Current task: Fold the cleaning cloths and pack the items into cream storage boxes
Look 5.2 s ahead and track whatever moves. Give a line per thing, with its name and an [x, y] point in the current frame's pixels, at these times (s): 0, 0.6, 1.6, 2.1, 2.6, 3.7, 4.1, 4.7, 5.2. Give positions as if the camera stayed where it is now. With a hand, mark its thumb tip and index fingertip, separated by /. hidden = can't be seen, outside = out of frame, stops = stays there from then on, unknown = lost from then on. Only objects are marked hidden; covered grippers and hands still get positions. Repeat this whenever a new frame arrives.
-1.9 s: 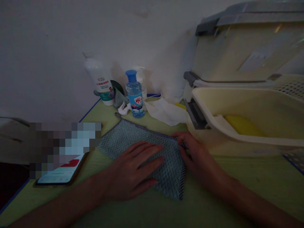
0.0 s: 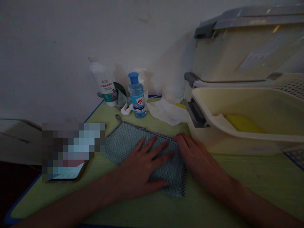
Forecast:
blue-grey mesh cleaning cloth: [146, 155] [146, 154] [146, 154] [145, 154] [146, 153] [157, 145] [154, 147] [161, 143] [163, 144]
left hand: [165, 183]/[174, 154] [163, 162]/[162, 141] [141, 139]/[137, 123] unknown
right hand: [184, 147]/[173, 146] [184, 145]/[174, 141] [166, 187]/[159, 153] [174, 191]/[163, 188] [187, 183]/[172, 184] [176, 163]/[168, 156] [171, 157]/[166, 155] [169, 161]/[158, 156] [163, 164]/[161, 168]

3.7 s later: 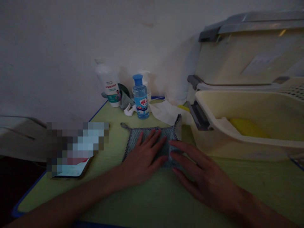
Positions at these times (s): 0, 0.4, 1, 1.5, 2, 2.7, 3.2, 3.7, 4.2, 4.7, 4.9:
blue-grey mesh cleaning cloth: [159, 147] [156, 149] [163, 145] [165, 146] [165, 147] [165, 148] [166, 148] [166, 148] [166, 150] [164, 151] [164, 152]
left hand: [166, 155]/[166, 137] [149, 154]/[157, 138] [152, 173]/[159, 145] [161, 178]/[159, 153] [160, 181]/[163, 150] [150, 137]/[148, 145] [146, 138]/[147, 124] [141, 135]/[146, 124] [162, 163]/[166, 141] [166, 182]/[171, 146] [164, 184]/[170, 148]
right hand: [178, 166]/[170, 158] [173, 160]/[168, 157] [171, 163]/[160, 158] [165, 166]/[163, 170] [162, 175]/[160, 176] [162, 176]/[158, 175] [163, 177]/[157, 174] [164, 179]/[157, 175] [166, 183]/[159, 182] [173, 163]/[167, 166] [174, 163]/[168, 167]

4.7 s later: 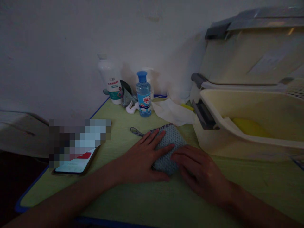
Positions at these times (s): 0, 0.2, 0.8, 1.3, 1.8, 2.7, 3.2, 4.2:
blue-grey mesh cleaning cloth: [167, 149] [167, 150] [167, 151] [163, 154] [163, 155] [163, 156] [161, 155] [168, 150]
right hand: [178, 162]/[171, 164] [178, 161]/[171, 165] [187, 159]/[182, 162] [185, 168]/[181, 173] [173, 167]/[158, 153] [165, 167]/[165, 137] [169, 164]/[161, 148] [172, 168]/[169, 166]

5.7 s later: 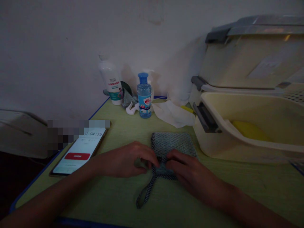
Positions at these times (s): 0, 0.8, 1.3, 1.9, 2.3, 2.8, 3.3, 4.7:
left hand: [147, 170]/[159, 172] [156, 178]/[159, 177] [158, 170]/[161, 173] [161, 161]/[161, 165] [163, 156]/[164, 158] [163, 152]/[163, 153] [164, 154]/[163, 153] [162, 168]/[156, 176]
right hand: [174, 168]/[164, 174] [168, 174]/[165, 177] [168, 170]/[166, 175] [171, 174]/[168, 170] [172, 174]/[171, 154] [176, 169]/[173, 159] [179, 163]/[177, 163] [179, 162]/[172, 165]

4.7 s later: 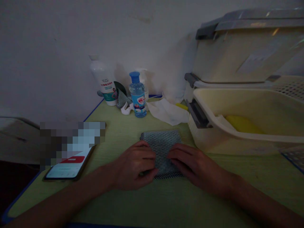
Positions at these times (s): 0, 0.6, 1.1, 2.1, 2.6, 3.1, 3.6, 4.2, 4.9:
blue-grey mesh cleaning cloth: [163, 153] [162, 154] [163, 154] [162, 153] [163, 152] [163, 150] [165, 155] [157, 158] [158, 157]
left hand: [156, 165]/[151, 174] [161, 173]/[161, 139] [162, 173]/[160, 140] [159, 178]/[169, 153] [156, 176]/[167, 153] [150, 169]/[167, 153] [153, 158]/[158, 160] [147, 139]/[147, 130] [159, 166]/[163, 146]
right hand: [173, 158]/[166, 162] [166, 173]/[162, 141] [179, 178]/[161, 160] [182, 157]/[168, 154] [183, 156]/[168, 152] [187, 160]/[168, 153] [178, 157]/[172, 155] [174, 153]/[170, 138] [168, 160]/[161, 143]

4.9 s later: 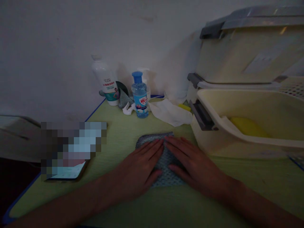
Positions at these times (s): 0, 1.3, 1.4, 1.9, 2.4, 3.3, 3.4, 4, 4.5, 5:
blue-grey mesh cleaning cloth: [161, 160] [162, 161] [163, 160] [160, 160] [161, 158] [162, 153] [164, 155] [163, 169] [163, 163] [162, 161]
left hand: [161, 169]/[166, 148] [155, 162]/[163, 148] [154, 166]/[164, 158] [155, 198]/[172, 162] [158, 186]/[164, 172] [147, 162]/[154, 167] [147, 163]/[155, 169] [154, 165]/[152, 171] [153, 152]/[149, 159] [151, 149]/[153, 150]
right hand: [171, 162]/[163, 145] [174, 177]/[165, 151] [175, 183]/[165, 157] [176, 191]/[165, 159] [180, 178]/[168, 172] [187, 166]/[175, 168] [187, 167]/[176, 170] [181, 168]/[180, 173] [176, 151]/[176, 156] [175, 149]/[174, 147]

